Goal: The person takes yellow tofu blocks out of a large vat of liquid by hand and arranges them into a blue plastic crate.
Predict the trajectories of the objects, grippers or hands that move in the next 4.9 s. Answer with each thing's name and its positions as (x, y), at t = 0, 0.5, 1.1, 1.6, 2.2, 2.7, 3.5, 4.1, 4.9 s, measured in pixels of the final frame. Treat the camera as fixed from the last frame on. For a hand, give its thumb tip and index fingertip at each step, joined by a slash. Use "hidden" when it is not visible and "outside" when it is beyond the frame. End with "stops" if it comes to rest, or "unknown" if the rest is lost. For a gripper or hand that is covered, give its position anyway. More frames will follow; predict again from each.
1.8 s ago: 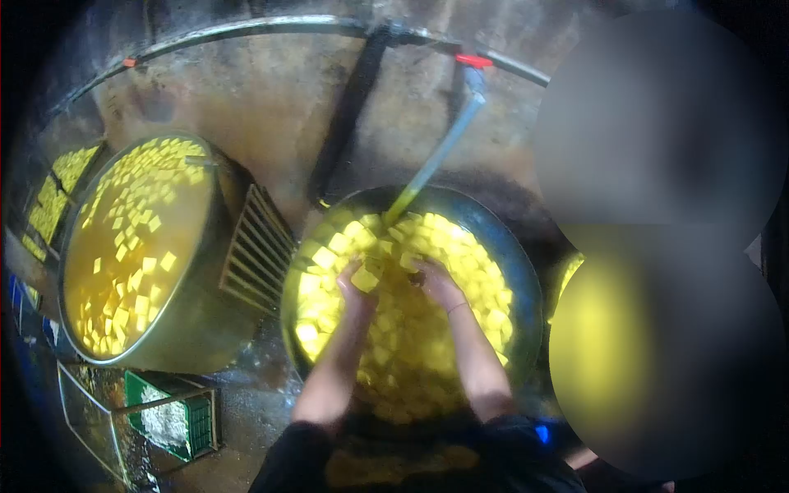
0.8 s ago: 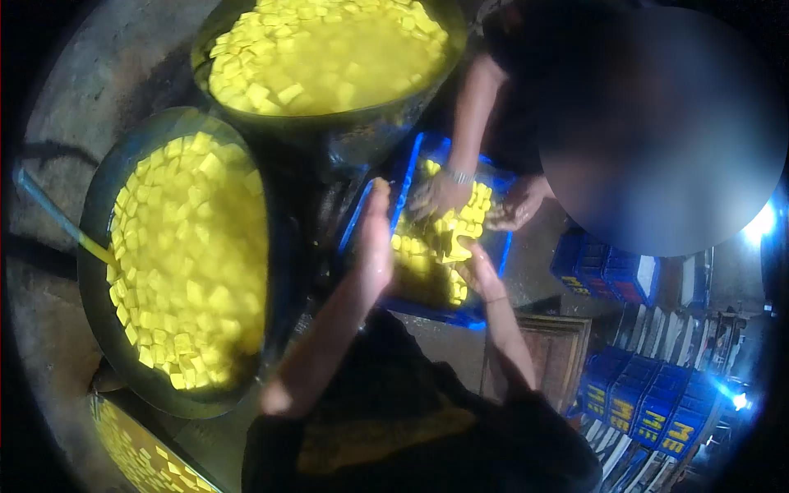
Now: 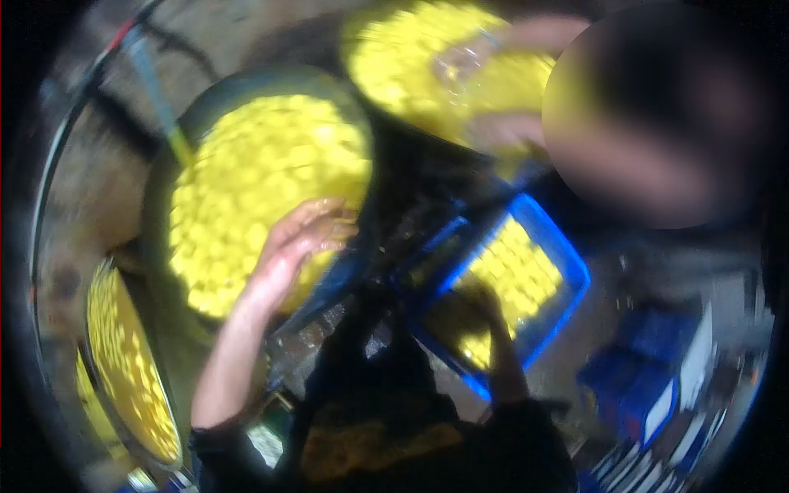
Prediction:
stack of yellow tofu blocks: hidden hidden (225, 199) (223, 195) (207, 186) (190, 205) (202, 189) (520, 326) (475, 281)
left hand: (325, 223)/(340, 203) (288, 258)/(290, 241) (235, 204)/(226, 192) (229, 202)/(225, 188) (198, 185)/(208, 175) (178, 211)/(180, 198) (202, 178)/(211, 166) (490, 271)/(497, 272) (463, 300)/(462, 293)
right hand: (471, 296)/(475, 291) (334, 199)/(339, 190) (241, 175)/(247, 164) (240, 161)/(235, 156) (199, 192)/(206, 175) (182, 181)/(191, 179) (186, 207)/(179, 176) (531, 340)/(527, 311) (482, 259)/(478, 262)

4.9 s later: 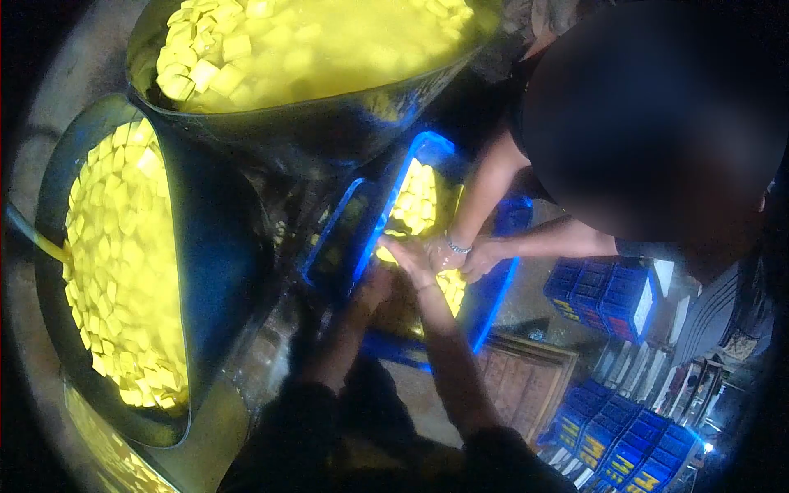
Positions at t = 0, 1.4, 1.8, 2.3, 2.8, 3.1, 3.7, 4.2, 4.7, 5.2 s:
stack of yellow tofu blocks: hidden hidden hidden (93, 285) (74, 307) (74, 294) (75, 330) (69, 335) (72, 297) (386, 315)
left hand: (388, 278)/(385, 269) (181, 318)/(184, 304) (129, 298)/(120, 283) (91, 291)/(93, 274) (68, 305)/(69, 288) (70, 291)/(72, 272) (68, 337)/(63, 320) (61, 340)/(55, 323) (51, 253)/(70, 218) (191, 238)/(252, 209)
right hand: (388, 234)/(387, 236) (173, 276)/(171, 268) (98, 264)/(105, 253) (103, 249)/(102, 237) (86, 269)/(88, 249) (66, 302)/(65, 286) (77, 291)/(84, 281) (63, 312)/(64, 298) (85, 353)/(41, 271) (385, 307)/(384, 298)

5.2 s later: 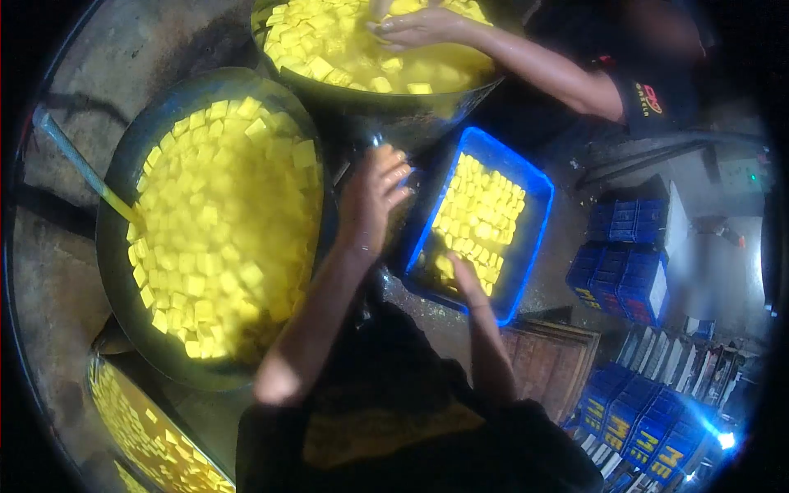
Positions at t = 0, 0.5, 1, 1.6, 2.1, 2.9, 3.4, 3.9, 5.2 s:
stack of yellow tofu blocks: (446, 263) (436, 244) hidden hidden hidden hidden hidden hidden hidden
stack of yellow tofu blocks: hidden hidden hidden hidden (178, 227) (163, 248) (129, 314) (207, 224) (476, 304)
left hand: (369, 151)/(389, 150) (232, 217)/(228, 201) (282, 244)/(280, 240) (230, 214)/(221, 207) (181, 224)/(178, 214) (148, 265)/(145, 247) (115, 317)/(114, 303) (179, 198)/(206, 165) (331, 235)/(324, 213)
right hand: (446, 253)/(443, 251) (420, 246)/(424, 238) (268, 212)/(262, 204) (182, 185)/(182, 178) (184, 189)/(182, 176) (132, 248)/(143, 242) (148, 270)/(145, 267) (213, 266)/(166, 199) (455, 286)/(460, 273)

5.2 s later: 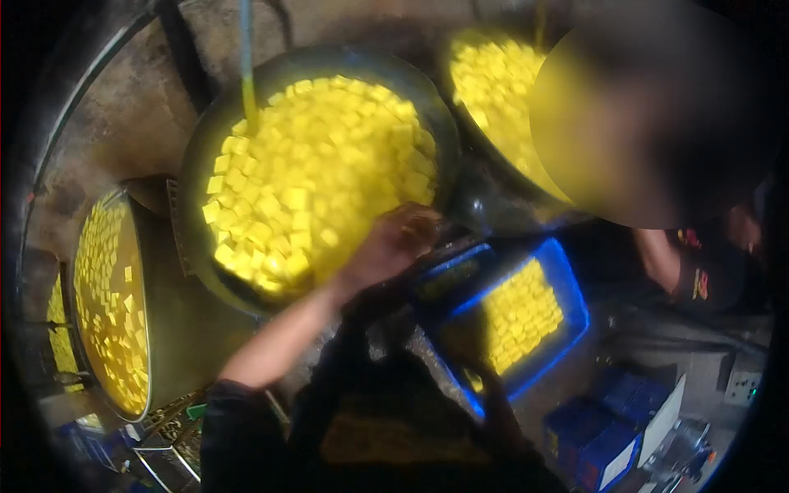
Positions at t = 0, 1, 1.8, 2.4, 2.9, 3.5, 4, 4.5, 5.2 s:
stack of yellow tofu blocks: hidden hidden (278, 149) (282, 146) (241, 164) (359, 142) (511, 353) (484, 346) hidden
left hand: (432, 244)/(437, 226) (326, 175)/(322, 163) (278, 143)/(279, 135) (270, 145)/(283, 132) (231, 158)/(237, 150) (342, 121)/(371, 117) (524, 267)/(519, 279) (409, 161)/(420, 146) (337, 236)/(335, 226)
right hand: (468, 355)/(477, 347) (320, 128)/(329, 124) (311, 131)/(308, 115) (269, 140)/(279, 132) (281, 133)/(283, 127) (342, 160)/(348, 106) (518, 345)/(511, 345) (480, 344)/(496, 342) (390, 183)/(390, 173)

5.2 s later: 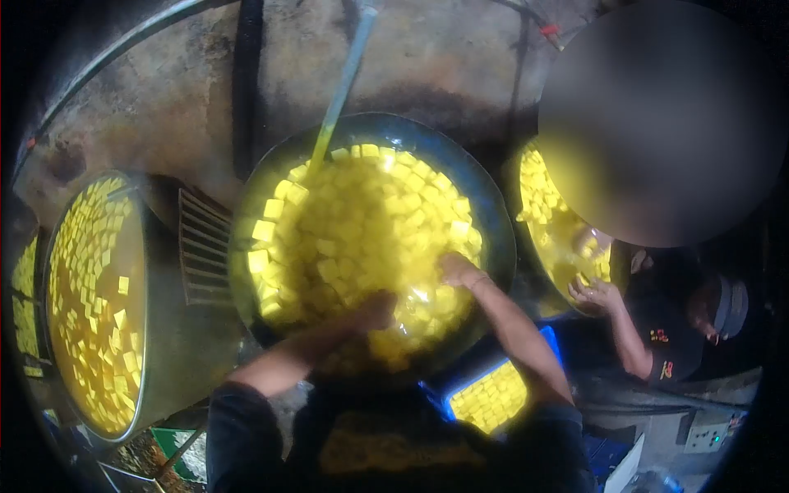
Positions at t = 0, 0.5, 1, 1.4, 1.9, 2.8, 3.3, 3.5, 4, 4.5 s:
stack of yellow tofu blocks: hidden hidden (355, 225) (367, 227) (278, 230) (545, 364) (465, 395) hidden hidden hidden
left hand: (392, 318)/(389, 307) (360, 246)/(362, 238) (366, 221)/(359, 208) (351, 214)/(362, 207) (261, 217)/(268, 203) (540, 317)/(539, 326) (544, 307)/(538, 305) (508, 261)/(512, 251) (406, 339)/(400, 326) (370, 260)/(371, 252)
right hand: (442, 275)/(440, 265) (391, 204)/(379, 193) (378, 221)/(378, 209) (358, 221)/(363, 203) (325, 240)/(326, 232) (539, 371)/(544, 347) (455, 391)/(466, 392) (451, 400)/(461, 397) (454, 297)/(450, 284) (422, 254)/(421, 249)

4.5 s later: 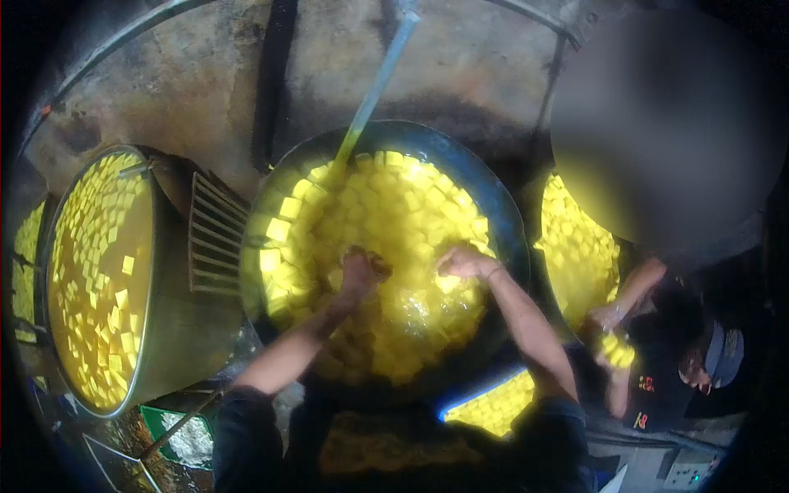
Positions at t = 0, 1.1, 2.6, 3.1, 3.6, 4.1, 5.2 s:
stack of yellow tofu blocks: (376, 263) (390, 239) (356, 241) (377, 252) (548, 391) (465, 406) hidden
left hand: (384, 272)/(385, 264) (373, 220)/(383, 214) (338, 235)/(351, 223) (361, 238)/(374, 229) (550, 346)/(556, 356) (539, 349)/(538, 347) (399, 285)/(400, 268)
right hand: (436, 273)/(435, 266) (384, 236)/(390, 224) (385, 257)/(384, 243) (407, 286)/(407, 262) (547, 398)/(553, 370) (462, 395)/(467, 400) (459, 287)/(454, 282)

